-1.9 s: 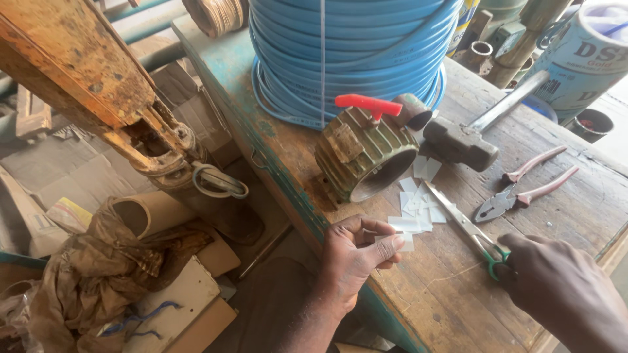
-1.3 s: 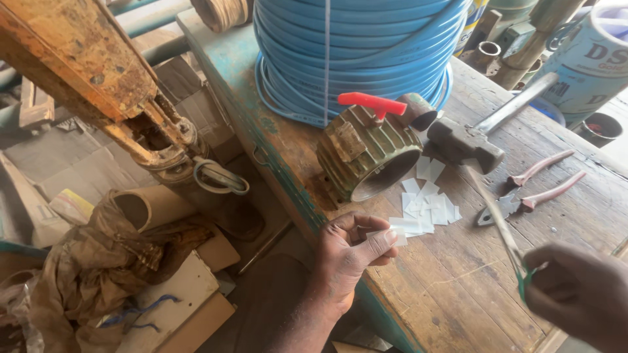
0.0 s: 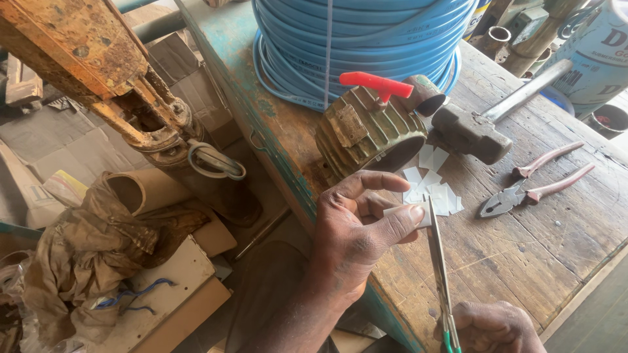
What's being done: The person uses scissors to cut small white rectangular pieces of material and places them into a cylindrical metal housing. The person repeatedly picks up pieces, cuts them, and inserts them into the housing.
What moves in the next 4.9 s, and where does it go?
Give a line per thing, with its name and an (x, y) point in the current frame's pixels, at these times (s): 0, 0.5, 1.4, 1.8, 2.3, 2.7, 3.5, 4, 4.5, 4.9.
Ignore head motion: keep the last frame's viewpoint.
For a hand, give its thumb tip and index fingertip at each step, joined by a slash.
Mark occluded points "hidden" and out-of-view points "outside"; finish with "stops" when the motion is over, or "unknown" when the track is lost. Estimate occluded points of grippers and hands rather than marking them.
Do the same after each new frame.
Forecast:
green-handled scissors: (441, 277) (440, 277) (511, 270) (508, 271) (470, 294) (463, 293) (459, 284) (456, 282) (527, 299) (515, 295)
small white rectangular piece: (413, 216) (412, 216) (415, 202) (445, 195) hidden hidden hidden hidden hidden hidden
small white rectangular piece: hidden hidden hidden hidden (430, 196) (443, 210) (442, 213) (433, 210) (414, 216) hidden
left hand: (415, 212)/(408, 187) (416, 210)/(408, 188) (429, 190)/(424, 173) (402, 217)/(404, 204) (432, 195)/(434, 181) (447, 208)/(436, 164) (452, 211)/(440, 164) (442, 206)/(424, 155) (425, 212)/(420, 207) (459, 183)/(460, 176)
right hand: (492, 319)/(449, 329) (491, 332)/(445, 327) (478, 325)/(481, 304) (480, 332)/(482, 309) (458, 345)/(465, 324) (459, 344)/(466, 324) (458, 343)/(467, 323) (458, 344)/(467, 324) (536, 332)/(500, 315) (503, 309)/(491, 303)

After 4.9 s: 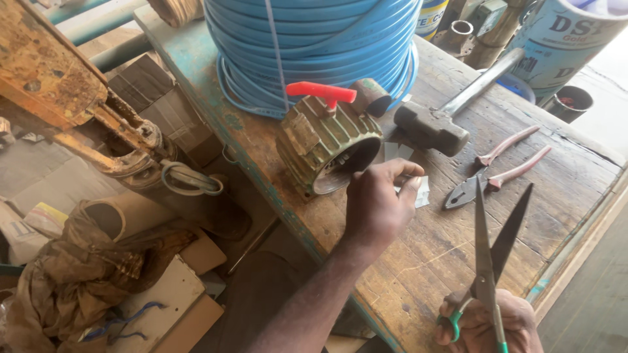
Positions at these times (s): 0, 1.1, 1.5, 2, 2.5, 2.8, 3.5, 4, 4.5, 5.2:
green-handled scissors: (485, 284) (495, 284) (494, 282) (496, 281) (496, 282) (498, 282) (442, 294) (438, 284) (434, 279) (435, 280)
small white rectangular piece: hidden hidden hidden hidden (415, 236) (401, 229) (400, 215) (394, 212) (389, 214) (388, 217)
left hand: (418, 180)/(419, 173) (435, 159)/(435, 150) (418, 193)/(414, 172) (415, 186)/(413, 173) (404, 231)/(402, 224) (399, 224)/(397, 220) (391, 215)/(377, 209) (390, 206)/(377, 203) (389, 211)/(375, 210) (391, 210)/(375, 213)
right hand: (474, 300)/(463, 295) (500, 293)/(481, 287) (500, 300)/(483, 291) (502, 298)/(484, 287) (505, 299)/(486, 289) (503, 301)/(484, 289) (453, 324)/(436, 303) (460, 328)/(440, 311) (464, 332)/(441, 316) (458, 327)/(447, 305)

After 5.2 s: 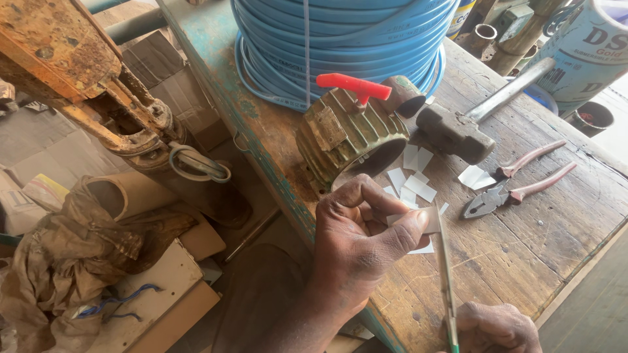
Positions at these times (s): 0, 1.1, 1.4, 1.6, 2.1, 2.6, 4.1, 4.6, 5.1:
green-handled scissors: (446, 286) (503, 295) (459, 299) (456, 301) (449, 283) (449, 283) (507, 299) (499, 298) (491, 295)
small white rectangular piece: (421, 248) (431, 247) (415, 205) (424, 211) (422, 214) (418, 216) hidden hidden hidden
left hand: (422, 215)/(404, 216) (436, 248)/(435, 243) (418, 202)/(423, 191) (433, 205)/(434, 191) (431, 210)/(431, 186) (433, 210)/(428, 186) (416, 209)/(411, 177) (425, 205)/(426, 180) (429, 218)/(426, 209)
right hand: (468, 336)/(458, 313) (462, 341)/(474, 315) (464, 351)/(450, 321) (479, 351)/(447, 326) (444, 351)/(446, 323) outside/(446, 321) (494, 335)/(490, 315) (494, 330)/(484, 316) (494, 335)/(470, 318)

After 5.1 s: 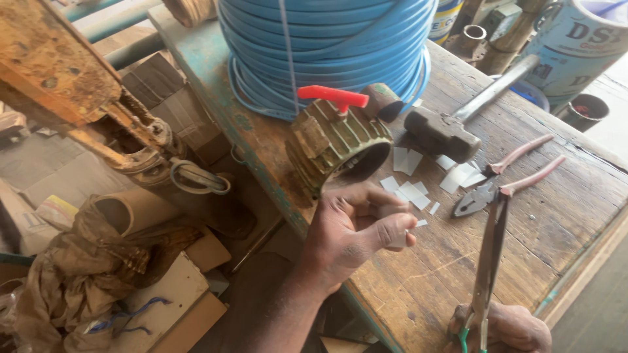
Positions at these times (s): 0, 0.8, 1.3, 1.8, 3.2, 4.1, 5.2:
green-handled scissors: (482, 292) (449, 294) (446, 284) (446, 285) (491, 301) (482, 308) (485, 305)
small white rectangular piece: (405, 229) (408, 220) (402, 217) (399, 221) hidden hidden hidden
left hand: (407, 218)/(407, 210) (416, 214)/(417, 190) (409, 212)/(407, 185) (407, 213)/(405, 191) (416, 188)/(418, 188) (414, 206)/(414, 187) (426, 200)/(433, 193)
right hand: (486, 332)/(462, 316) (502, 333)/(452, 315) (517, 337)/(449, 317) (440, 342)/(451, 325) (511, 328)/(476, 319) (491, 333)/(471, 310) (468, 333)/(467, 330)

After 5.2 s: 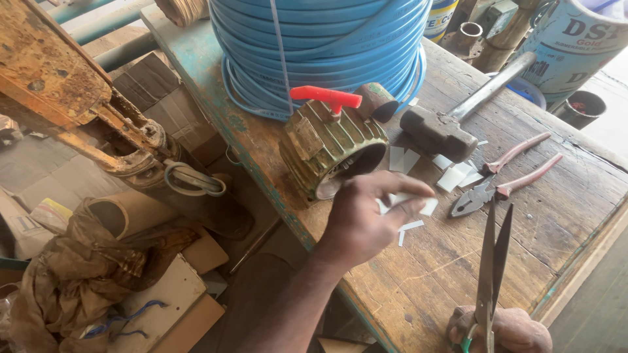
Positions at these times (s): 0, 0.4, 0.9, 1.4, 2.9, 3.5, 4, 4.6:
green-handled scissors: (485, 308) (455, 298) (449, 293) (448, 291) (479, 301) (481, 304) (482, 299) (451, 298)
small white rectangular piece: (417, 204) (417, 213) (412, 213) (411, 214) (442, 176) hidden hidden hidden
small white rectangular piece: hidden hidden hidden hidden hidden hidden (427, 206) (398, 213)
left hand: (425, 204)/(432, 196) (419, 209)/(420, 196) (415, 210)/(415, 199) (416, 211)/(416, 200) (448, 176)/(443, 151) (406, 192)/(399, 188) (420, 207)/(423, 195) (400, 210)/(399, 198)
right hand: (468, 337)/(467, 333) (460, 337)/(459, 329) (454, 338)/(455, 328) (451, 339)/(454, 326) (530, 348)/(472, 313) (489, 331)/(473, 309) (488, 321)/(468, 310) (487, 334)/(449, 313)

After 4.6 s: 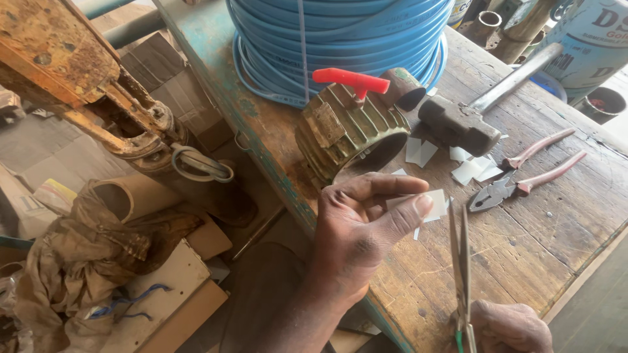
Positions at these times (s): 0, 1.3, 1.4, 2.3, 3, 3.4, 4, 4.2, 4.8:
green-handled scissors: (463, 293) (504, 298) (524, 292) (502, 298) (501, 298) (473, 290) (463, 293) (462, 289) (461, 286)
small white rectangular piece: (422, 206) (409, 202) (414, 208) hidden hidden hidden hidden hidden hidden
small white rectangular piece: hidden hidden hidden (405, 207) (400, 224) (425, 209) (430, 211) stops
left hand: (425, 202)/(423, 190) (419, 199)/(417, 194) (421, 202)/(423, 197) (399, 217)/(395, 209) (414, 218)/(402, 211) (422, 208)/(425, 194) (435, 206)/(426, 194) (439, 208)/(427, 194) (442, 208)/(424, 200)
right hand: (501, 331)/(460, 308) (488, 315)/(478, 302) (518, 342)/(496, 329) (506, 331)/(492, 321) (515, 328)/(497, 314) (472, 314)/(466, 308) (461, 321)/(459, 311) (460, 324)/(460, 313) (457, 332)/(460, 317)

